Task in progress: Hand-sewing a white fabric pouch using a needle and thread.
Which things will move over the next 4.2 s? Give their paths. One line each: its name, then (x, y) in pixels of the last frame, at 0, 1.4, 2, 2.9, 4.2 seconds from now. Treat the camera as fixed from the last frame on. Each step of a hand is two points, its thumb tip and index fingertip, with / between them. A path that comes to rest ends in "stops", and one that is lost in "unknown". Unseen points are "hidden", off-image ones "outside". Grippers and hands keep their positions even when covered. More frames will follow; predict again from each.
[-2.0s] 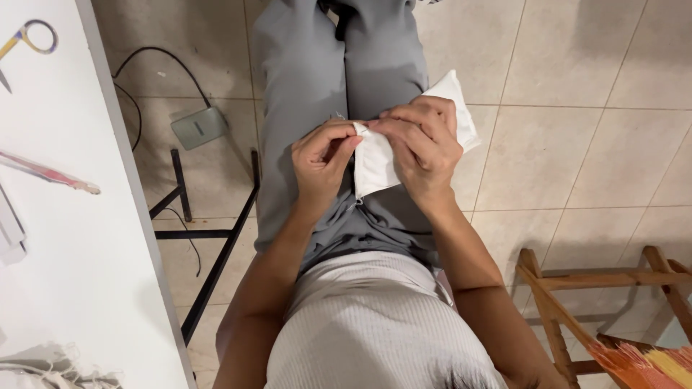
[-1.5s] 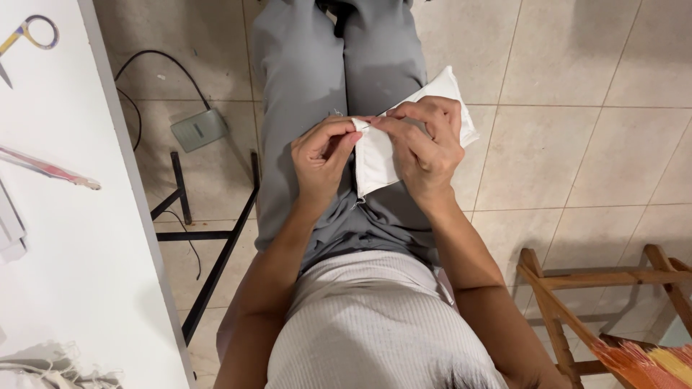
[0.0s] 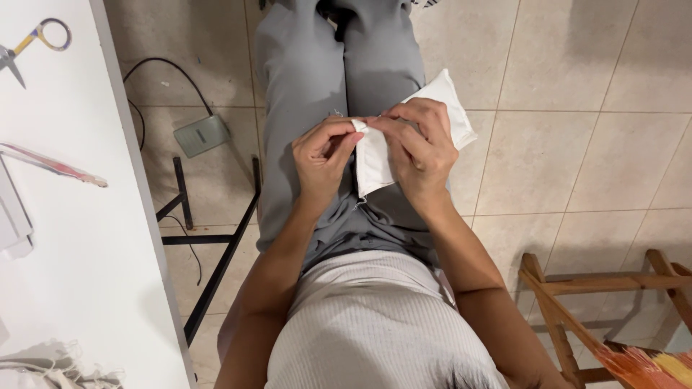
sewing needle with white thread: (368, 119) (355, 117) (359, 113) (474, 147) (445, 143)
right hand: (380, 114)/(369, 117) (349, 358)/(335, 360) (397, 283)/(397, 284) (498, 130)/(504, 145) (456, 154)/(457, 155)

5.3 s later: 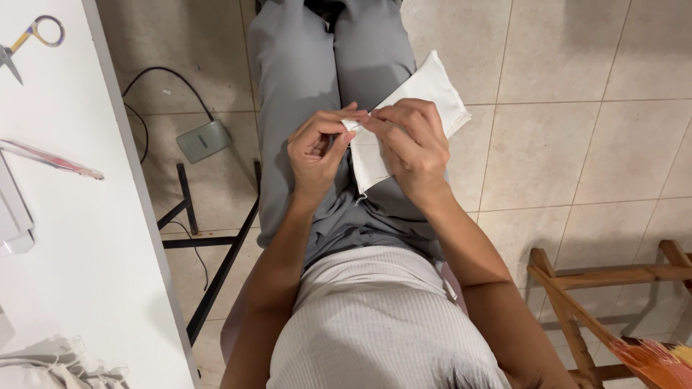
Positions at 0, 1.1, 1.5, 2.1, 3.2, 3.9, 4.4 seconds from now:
sewing needle with white thread: (367, 115) (438, 299) (396, 128) (370, 112) (274, 259) (363, 132) (374, 108)
right hand: (372, 113)/(362, 119) (476, 370)/(478, 377) (410, 133)/(404, 135) (380, 108)/(372, 114) (288, 273)/(275, 279) (371, 140)/(359, 139) (386, 110)/(370, 114)

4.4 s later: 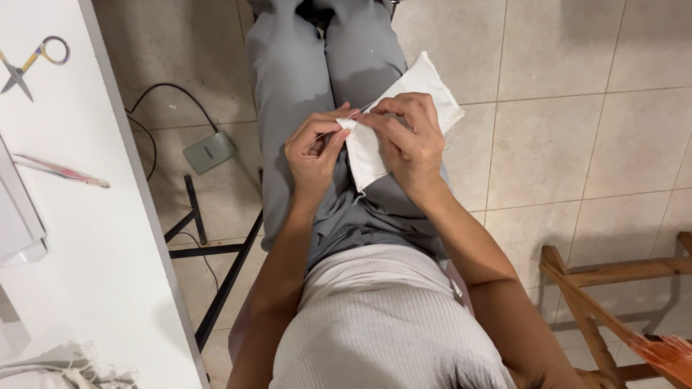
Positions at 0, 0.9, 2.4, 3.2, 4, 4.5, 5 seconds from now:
sewing needle with white thread: (362, 110) (300, 217) (367, 112) (301, 210) (360, 151) (364, 140) (385, 148)
right hand: (374, 111)/(359, 116) (303, 235)/(296, 231) (370, 115)/(357, 119) (302, 212)/(295, 213) (367, 153)/(369, 153) (368, 143)/(372, 137) (390, 140)/(396, 134)

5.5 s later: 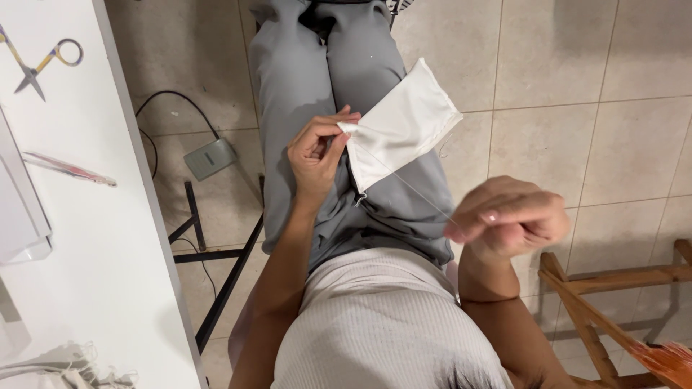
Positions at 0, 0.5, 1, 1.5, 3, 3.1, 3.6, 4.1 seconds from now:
white fabric zipper pouch: (401, 126) (403, 126) (401, 130) (399, 132) (381, 127) (381, 128) (376, 132) (383, 126)
sewing needle with white thread: (450, 221) (490, 261) (340, 308) (273, 312) hidden hidden hidden hidden
large gold-handled scissors: hidden hidden hidden hidden hidden hidden (458, 42) (398, 199)
left hand: (350, 130)/(346, 135) (351, 131)/(344, 136) (360, 131)/(351, 135) (350, 129)/(342, 113) (320, 112)/(324, 102) (311, 117)/(313, 107) (333, 134)/(309, 96) (314, 125)/(311, 120)
right hand: (505, 232)/(490, 217) (578, 299)/(563, 276) (345, 319)/(345, 306) (269, 313)/(275, 308) (415, 27)/outside (418, 25)/outside (427, 72)/(440, 37) (425, 228)/(399, 217)

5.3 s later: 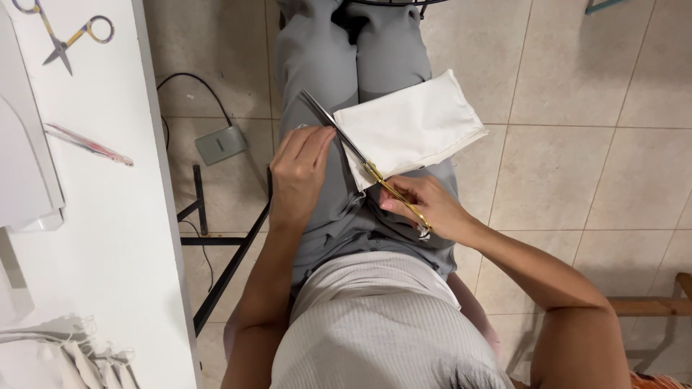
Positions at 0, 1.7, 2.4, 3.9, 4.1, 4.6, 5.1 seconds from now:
white fabric zipper pouch: (408, 129) (410, 146) (410, 135) (401, 126) (401, 128) (401, 134) (448, 141)
large gold-handled scissors: (373, 172) outside stops
left hand: (332, 132)/(333, 130) outside outside (347, 200)/(350, 198) (331, 139)/(317, 116) (319, 165)/(317, 137) (410, 196)/(416, 149)
right hand: (382, 204)/(388, 204) outside (457, 165)/(466, 167) (358, 190)/(361, 190) (355, 195)/(359, 193) (352, 190)/(352, 188) (389, 186)/(389, 180)

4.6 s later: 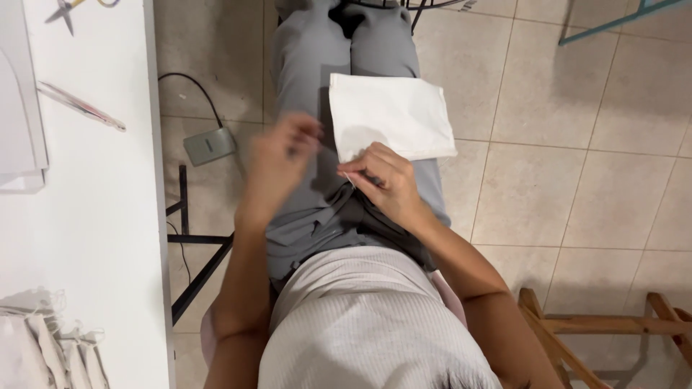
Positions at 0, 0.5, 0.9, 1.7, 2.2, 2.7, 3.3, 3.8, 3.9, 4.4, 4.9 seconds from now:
white fabric zipper pouch: (389, 118) (433, 120) (397, 166) (404, 172) (405, 167) (405, 162) (406, 162) (407, 164) stops
sewing needle with white thread: hidden hidden hidden hidden (388, 110) (393, 93) (390, 95) (386, 103) (386, 103) (388, 106) hidden
left hand: (310, 148)/(309, 120) (397, 176)/(403, 129) (368, 124)/(366, 109) (383, 126)/(381, 123) (377, 120)/(378, 116) (372, 121)/(372, 114) (376, 122)/(376, 116) stops
right hand: (342, 170)/(341, 168) (377, 160)/(378, 152) (376, 117)/(380, 112) (385, 115)/(388, 114) (404, 108)/(402, 101) (400, 98)/(395, 87) (397, 92)/(398, 90) (396, 94)/(396, 91) (397, 93)/(396, 91) (394, 97)/(394, 96) (394, 106)/(388, 104)

